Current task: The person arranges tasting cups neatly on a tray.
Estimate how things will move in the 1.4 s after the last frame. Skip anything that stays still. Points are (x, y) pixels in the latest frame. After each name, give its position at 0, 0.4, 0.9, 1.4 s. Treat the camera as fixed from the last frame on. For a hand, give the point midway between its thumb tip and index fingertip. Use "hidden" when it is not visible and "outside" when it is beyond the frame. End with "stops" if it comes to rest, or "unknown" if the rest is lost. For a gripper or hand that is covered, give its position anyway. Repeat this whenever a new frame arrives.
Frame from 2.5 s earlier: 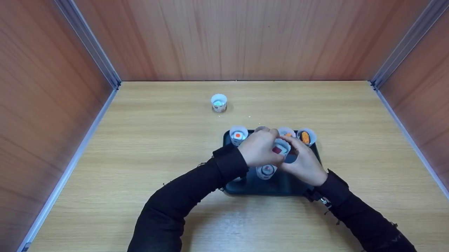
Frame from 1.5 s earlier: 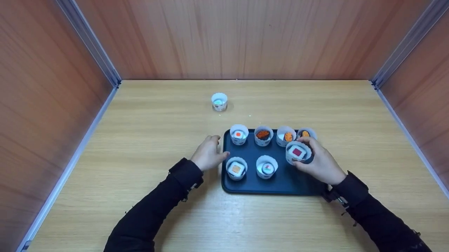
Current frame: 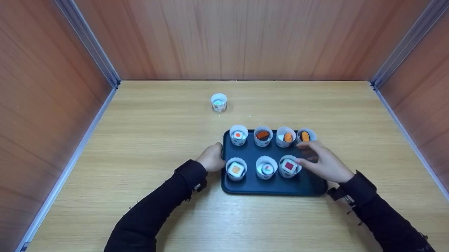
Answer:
left hand: (222, 157) (223, 157) (222, 157) (219, 139)
right hand: (294, 153) (317, 147) (313, 156) (313, 156)

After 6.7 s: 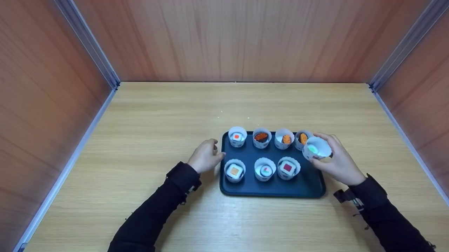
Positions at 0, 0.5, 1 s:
paper cup with green-centered sushi: (316, 149) (314, 157) (308, 168)
left hand: (218, 147) (221, 158) (220, 158)
right hand: (308, 147) (308, 157) (303, 168)

